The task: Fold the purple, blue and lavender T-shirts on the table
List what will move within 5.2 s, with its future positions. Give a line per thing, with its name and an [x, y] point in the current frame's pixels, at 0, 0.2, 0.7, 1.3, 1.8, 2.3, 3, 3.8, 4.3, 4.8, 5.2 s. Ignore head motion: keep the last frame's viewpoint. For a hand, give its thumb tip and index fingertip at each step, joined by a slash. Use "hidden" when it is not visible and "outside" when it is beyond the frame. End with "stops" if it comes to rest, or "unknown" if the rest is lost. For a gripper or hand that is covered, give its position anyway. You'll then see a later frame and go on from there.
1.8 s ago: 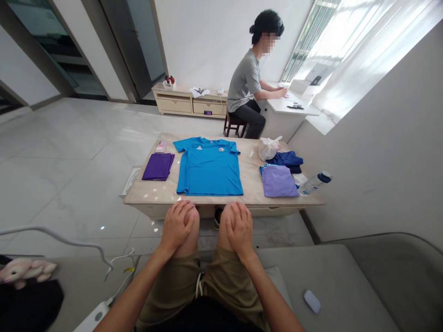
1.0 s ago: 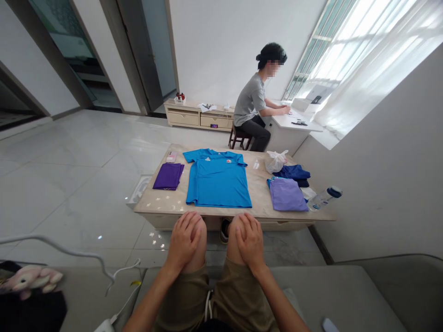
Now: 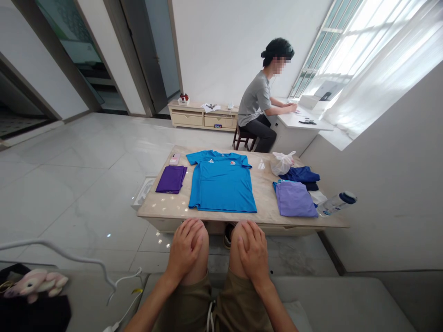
left hand: [199, 234]/[203, 223] [198, 234]/[203, 223] [199, 234]/[204, 224] [199, 233]/[204, 224] [200, 234]/[204, 224] [198, 233]/[204, 223] [198, 234]/[203, 223] [197, 234]/[202, 222] [198, 234]/[203, 223] [206, 193]/[206, 188] [204, 192]/[203, 182]

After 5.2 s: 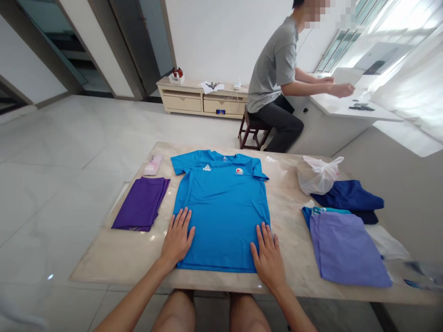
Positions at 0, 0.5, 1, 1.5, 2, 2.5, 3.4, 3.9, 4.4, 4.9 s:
bright blue T-shirt: [220, 209] [221, 229] [222, 248] [222, 248] [222, 248] [223, 237] [226, 254] [223, 238] [224, 242] [212, 264]
left hand: [193, 228]/[192, 210] [182, 252]/[181, 240] outside outside outside [169, 257]/[173, 244] [168, 288]/[172, 278] outside outside outside
right hand: [251, 245]/[255, 226] [264, 271]/[263, 257] outside/[249, 330] outside outside [263, 271]/[262, 255] [283, 283]/[278, 268] [275, 230]/[280, 229] [276, 206]/[275, 202] [252, 277]/[244, 265]

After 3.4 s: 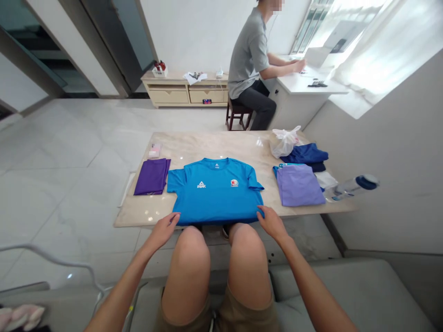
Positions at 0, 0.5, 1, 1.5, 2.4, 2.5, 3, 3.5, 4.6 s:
bright blue T-shirt: [218, 198] [217, 196] [218, 197] [206, 195] [224, 194] [224, 194] [219, 195] stops
left hand: [181, 213]/[183, 215] [193, 239]/[198, 230] [189, 236]/[195, 229] [182, 244]/[190, 241] [167, 207]/[169, 206] [171, 193]/[169, 191] [181, 183]/[177, 179] [189, 181]/[188, 175] [181, 177]/[176, 178]
right hand: [258, 212]/[256, 206] [254, 183]/[258, 184] [252, 164]/[252, 163] [228, 191]/[225, 190] [195, 199]/[194, 196] [194, 199]/[192, 197] [195, 202]/[191, 200] [190, 201]/[187, 199] [187, 208]/[186, 202]

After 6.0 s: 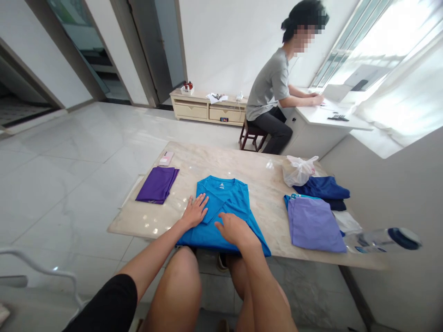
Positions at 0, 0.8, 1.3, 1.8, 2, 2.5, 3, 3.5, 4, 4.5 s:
bright blue T-shirt: [223, 210] [220, 220] [225, 189] [223, 204] [222, 208] stops
left hand: [206, 209]/[210, 199] [201, 189]/[198, 188] [203, 142]/[197, 143] [188, 208]/[190, 211] [183, 216]/[186, 216] [183, 285]/[189, 282] [176, 285]/[185, 283] [177, 285]/[186, 282] [187, 280]/[194, 279] [191, 284]/[198, 282]
right hand: [219, 224]/[219, 221] [241, 190]/[242, 189] [259, 146]/[259, 146] [259, 223]/[256, 224] [261, 231]/[259, 235] [243, 282]/[240, 271] [237, 287]/[236, 276] [240, 291]/[237, 275] [246, 293]/[240, 278] [247, 294]/[240, 279]

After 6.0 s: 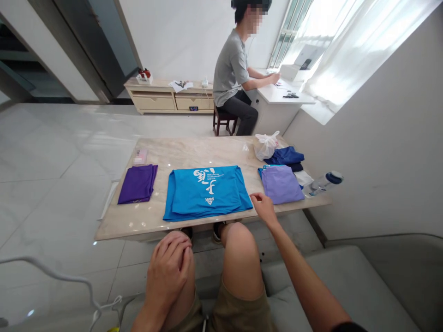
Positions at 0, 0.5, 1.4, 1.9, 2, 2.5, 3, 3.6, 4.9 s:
bright blue T-shirt: [207, 192] [205, 192] [180, 195] [185, 195] [185, 193] [184, 196] [183, 198] [184, 197] [204, 269]
left hand: [187, 249]/[191, 245] [177, 247]/[184, 245] [148, 235]/[155, 233] [170, 202]/[166, 205] [170, 202]/[168, 205] [163, 213]/[158, 212] [160, 222]/[156, 218] [176, 193]/[171, 199] [165, 251]/[154, 245]
right hand: [251, 198]/[248, 199] [236, 193]/[242, 193] [182, 185]/[182, 184] [190, 176]/[186, 176] [187, 171]/[186, 172] [182, 184]/[185, 184] [207, 209]/[204, 210] [197, 193]/[205, 197] [230, 235]/[238, 227]

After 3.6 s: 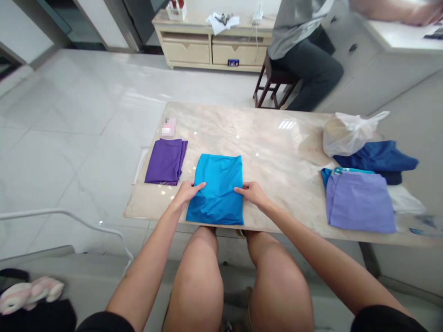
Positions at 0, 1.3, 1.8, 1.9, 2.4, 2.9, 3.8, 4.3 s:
bright blue T-shirt: [217, 190] [248, 300] [250, 296] [253, 300] [185, 251] [147, 226] [164, 156] [164, 156]
left hand: [209, 183]/[201, 188] [204, 328]/[184, 283] [230, 316]/[217, 280] [231, 321]/[221, 292] [106, 331]/[114, 269] [125, 232]/[120, 233] [221, 290]/[226, 283] [222, 286]/[222, 271]
right hand: [233, 188]/[242, 194] outside/[313, 288] [300, 321]/[297, 295] outside/[303, 310] [273, 302]/[268, 259] [275, 302]/[268, 281] [266, 274]/[261, 271] [273, 301]/[269, 296]

